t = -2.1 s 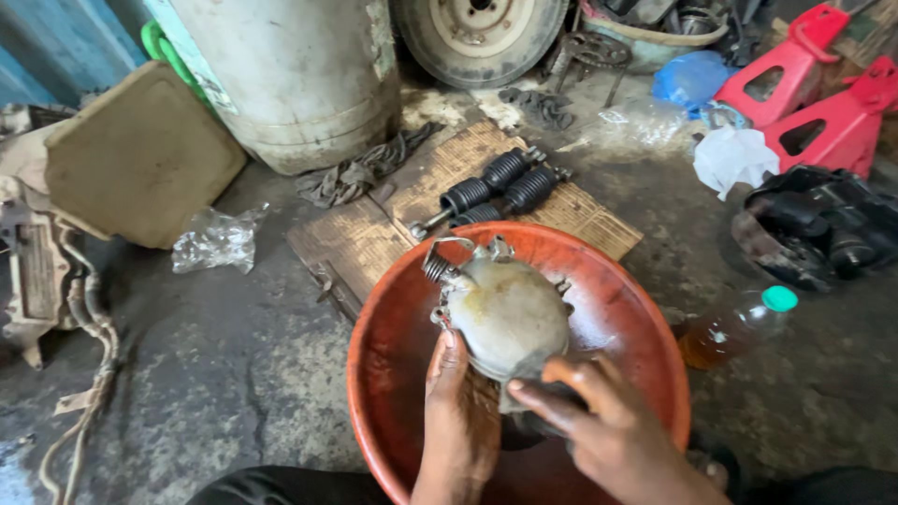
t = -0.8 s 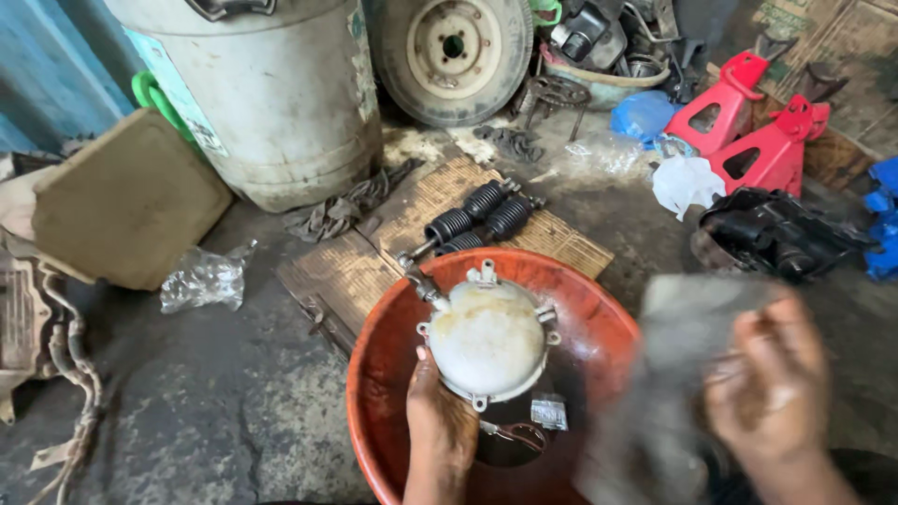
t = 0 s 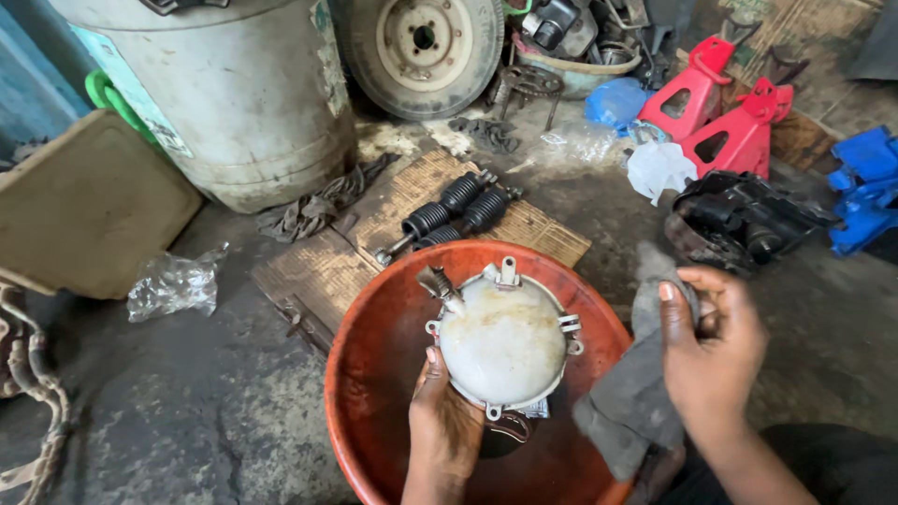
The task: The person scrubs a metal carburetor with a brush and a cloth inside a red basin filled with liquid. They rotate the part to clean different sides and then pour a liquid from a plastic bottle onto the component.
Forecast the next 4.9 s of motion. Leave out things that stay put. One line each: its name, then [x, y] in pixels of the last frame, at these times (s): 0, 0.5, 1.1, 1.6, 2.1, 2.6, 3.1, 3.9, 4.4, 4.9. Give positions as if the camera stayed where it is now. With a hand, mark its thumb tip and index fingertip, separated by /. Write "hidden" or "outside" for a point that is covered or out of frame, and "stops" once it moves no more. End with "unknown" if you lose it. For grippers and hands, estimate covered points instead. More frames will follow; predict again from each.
round metal cover with spring lever: [501, 339] [485, 341] [490, 362] [475, 360] [479, 359] [483, 364] [484, 361] [483, 392] [511, 400] [508, 332]
gray cloth: [638, 379] [564, 378] [560, 425] [554, 383] [557, 384] [558, 386] [554, 404] [562, 451] [591, 435] [598, 384]
left hand: [432, 349]/[460, 322] [419, 353]/[452, 326] [414, 344]/[455, 330] [405, 348]/[436, 331] [404, 348]/[435, 331] [408, 346]/[445, 331] [399, 346]/[440, 326] [386, 357]/[441, 339] [423, 350]/[468, 346] [433, 346]/[468, 320]
right hand: [661, 286]/[680, 276] [583, 342]/[573, 324] [554, 385]/[584, 359] [584, 374]/[578, 364] [573, 367]/[567, 331] [573, 379]/[560, 344] [574, 381]/[566, 355] [565, 398]/[571, 385] [583, 358]/[582, 355] [607, 348]/[611, 332]

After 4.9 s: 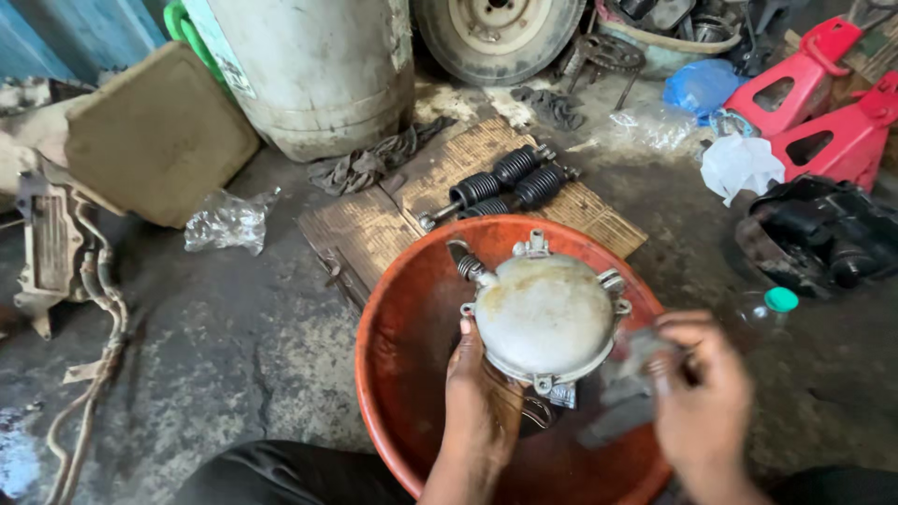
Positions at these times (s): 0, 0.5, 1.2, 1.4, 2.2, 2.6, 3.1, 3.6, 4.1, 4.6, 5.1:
round metal cover with spring lever: [543, 317] [564, 320] [598, 328] [578, 327] [582, 344] [558, 368] [519, 348] [496, 348] [506, 359] [495, 370] [508, 354]
gray cloth: [631, 386] [584, 407] [623, 377] [613, 405] [666, 322] [594, 438] [603, 405] [605, 373] [608, 358] [570, 357] [576, 348]
left hand: [464, 319]/[504, 299] [512, 341]/[545, 329] [586, 394]/[589, 393] [583, 388]/[575, 393] [542, 382]/[538, 380] [518, 354]/[524, 368] [480, 338]/[476, 355] [428, 328]/[456, 314] [447, 335]/[477, 339] [437, 332]/[459, 368] [430, 318]/[488, 319]
right hand: [647, 351]/[655, 335] [600, 383]/[622, 364] [609, 358]/[634, 361] [603, 361]/[605, 327] [683, 322]/[684, 306] [624, 374]/[626, 360] [619, 348]/[626, 332] [668, 369]/[650, 348] [581, 425]/[584, 403] [570, 399]/[573, 382] [594, 384]/[596, 362]

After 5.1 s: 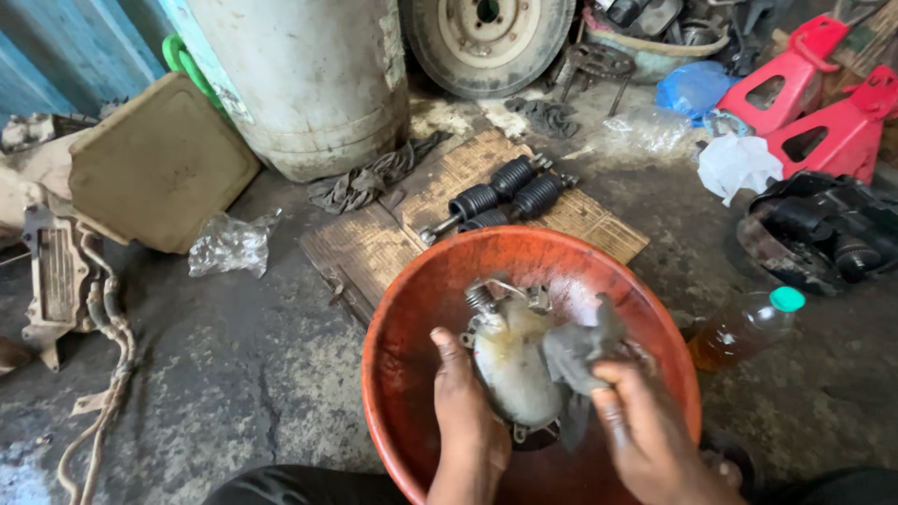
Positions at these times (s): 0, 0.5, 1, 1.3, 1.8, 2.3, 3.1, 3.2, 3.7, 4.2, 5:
round metal cover with spring lever: [515, 365] [499, 362] [515, 380] [486, 369] [504, 392] [475, 388] [519, 403] [526, 404] [567, 436] [589, 389] [692, 477]
gray cloth: [584, 356] [536, 393] [528, 377] [574, 421] [514, 372] [555, 371] [578, 407] [571, 381] [605, 364] [659, 333] [637, 388]
left hand: [435, 332]/[493, 330] [445, 333]/[493, 332] [474, 335]/[512, 339] [437, 339]/[462, 327] [463, 342]/[503, 333] [407, 347]/[444, 335] [479, 365]/[475, 362] [490, 357]/[484, 352] [542, 376]/[537, 363] [467, 345]/[476, 323] outside/[653, 464]
right hand: [604, 391]/[605, 369] [556, 455]/[557, 438] [547, 433]/[542, 417] [615, 401]/[587, 390] [543, 419]/[541, 394] [519, 410]/[526, 392] [590, 413]/[600, 381] [599, 427]/[600, 379] [604, 387]/[596, 368] [662, 348]/[651, 338] [708, 369]/[666, 346]

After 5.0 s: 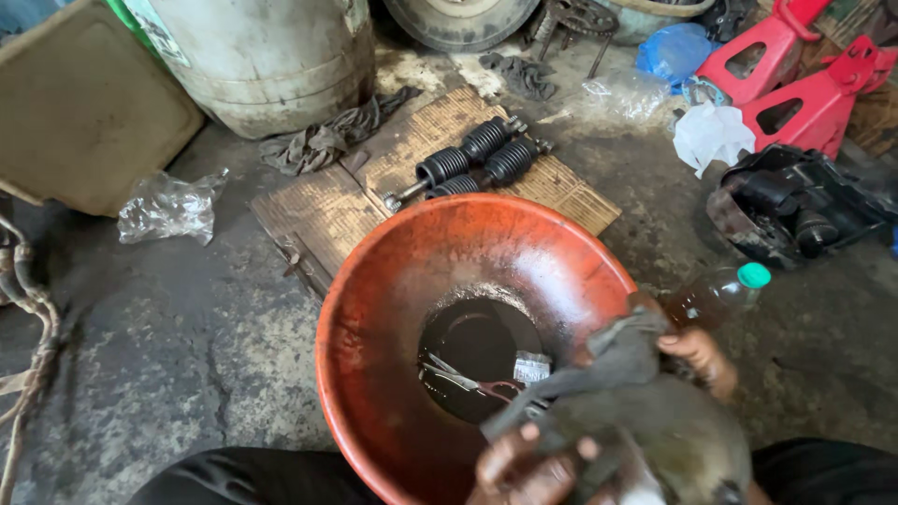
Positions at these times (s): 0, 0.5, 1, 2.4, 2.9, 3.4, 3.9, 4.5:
round metal cover with spring lever: [652, 449] [708, 453] [725, 437] [533, 328] [420, 317] [446, 329] [516, 339] [491, 335]
gray cloth: [603, 362] [664, 342] [671, 326] [498, 331] hidden hidden hidden hidden
left hand: outside/[617, 439] outside/[655, 483] [578, 374]/[626, 385] [448, 339]/[470, 343] [337, 305]/[388, 281] [381, 309]/[417, 284] [435, 298]/[472, 274] [451, 342]/[453, 278]
right hand: [673, 343]/[634, 320] [734, 316]/[703, 298] [748, 319]/[709, 302] [529, 437]/[547, 432] [730, 361]/[741, 352] [548, 388]/[484, 378] [580, 331]/[557, 327] [696, 268]/[693, 255]

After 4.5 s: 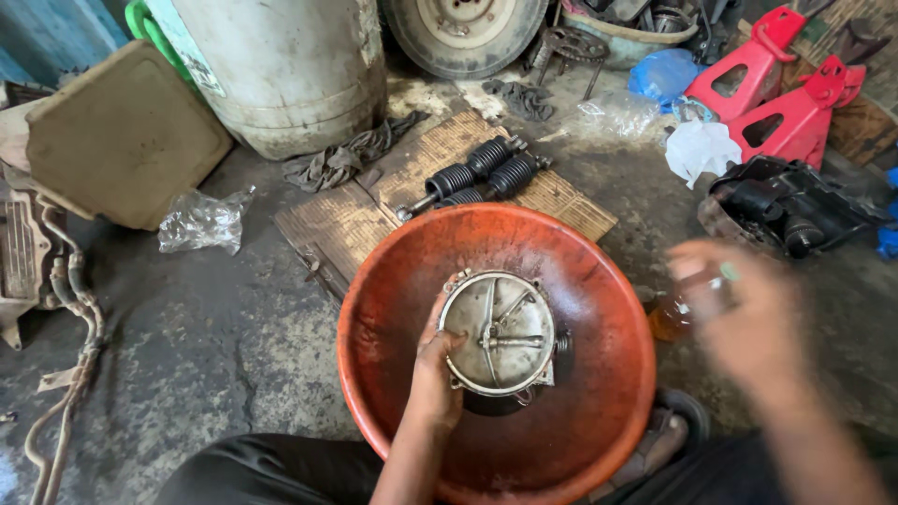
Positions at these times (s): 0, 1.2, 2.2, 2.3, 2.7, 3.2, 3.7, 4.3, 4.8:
round metal cover with spring lever: [495, 334] [441, 312] [476, 321] [485, 331] [490, 333] [497, 326] [470, 319] [451, 320] [544, 372]
small gray scrubbing pad: [544, 373] [535, 351] [538, 386] [530, 353] [526, 315] [526, 319] [524, 363] [522, 403] [530, 310]
left hand: [458, 339]/[460, 281] [412, 319]/[393, 278] [456, 313]/[445, 287] [469, 315]/[461, 293] [469, 314]/[462, 293] [469, 312]/[463, 292] [418, 307]/[429, 285] [412, 302]/[413, 286] [497, 321]/[513, 320]
right hand: [683, 266]/[680, 254] [546, 371]/[530, 330] [543, 402]/[525, 380] [534, 371]/[510, 350] [531, 327]/[508, 306] [516, 323]/[507, 299] [536, 336]/[537, 326] [517, 424]/[503, 416] [542, 317]/[514, 294]

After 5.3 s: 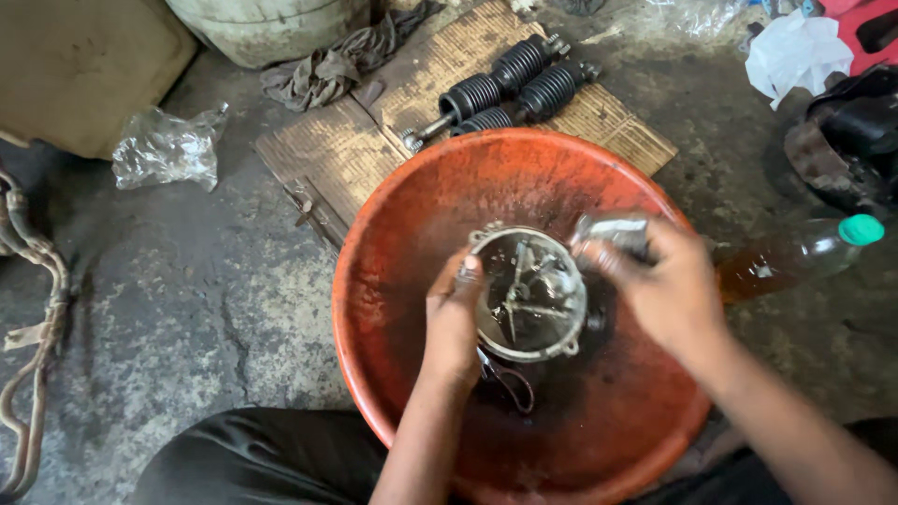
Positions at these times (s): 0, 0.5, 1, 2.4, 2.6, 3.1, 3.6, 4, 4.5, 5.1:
round metal cover with spring lever: [528, 295] [536, 284] [481, 274] [484, 286] [463, 273] [539, 304] [542, 309] [507, 267] [490, 276] [548, 290]
small gray scrubbing pad: [612, 236] [573, 292] [540, 340] hidden [502, 377] [593, 252] [607, 204] [565, 281] [522, 360] [634, 211]
left hand: [473, 257]/[490, 242] [459, 264]/[495, 237] [445, 259]/[436, 237] [437, 256]/[445, 238] [431, 261]/[417, 234] [481, 275]/[502, 268] [486, 276]/[505, 260] [440, 252]/[467, 231] [439, 251]/[455, 243] [497, 253]/[516, 247]
right hand: [595, 252]/[594, 230] [560, 338]/[568, 347] [544, 362]/[524, 351] [563, 346]/[556, 334] [503, 391]/[488, 369] [588, 270]/[572, 240] [599, 206]/[596, 190] [562, 300]/[540, 274] [519, 380]/[508, 368] [615, 231]/[623, 185]

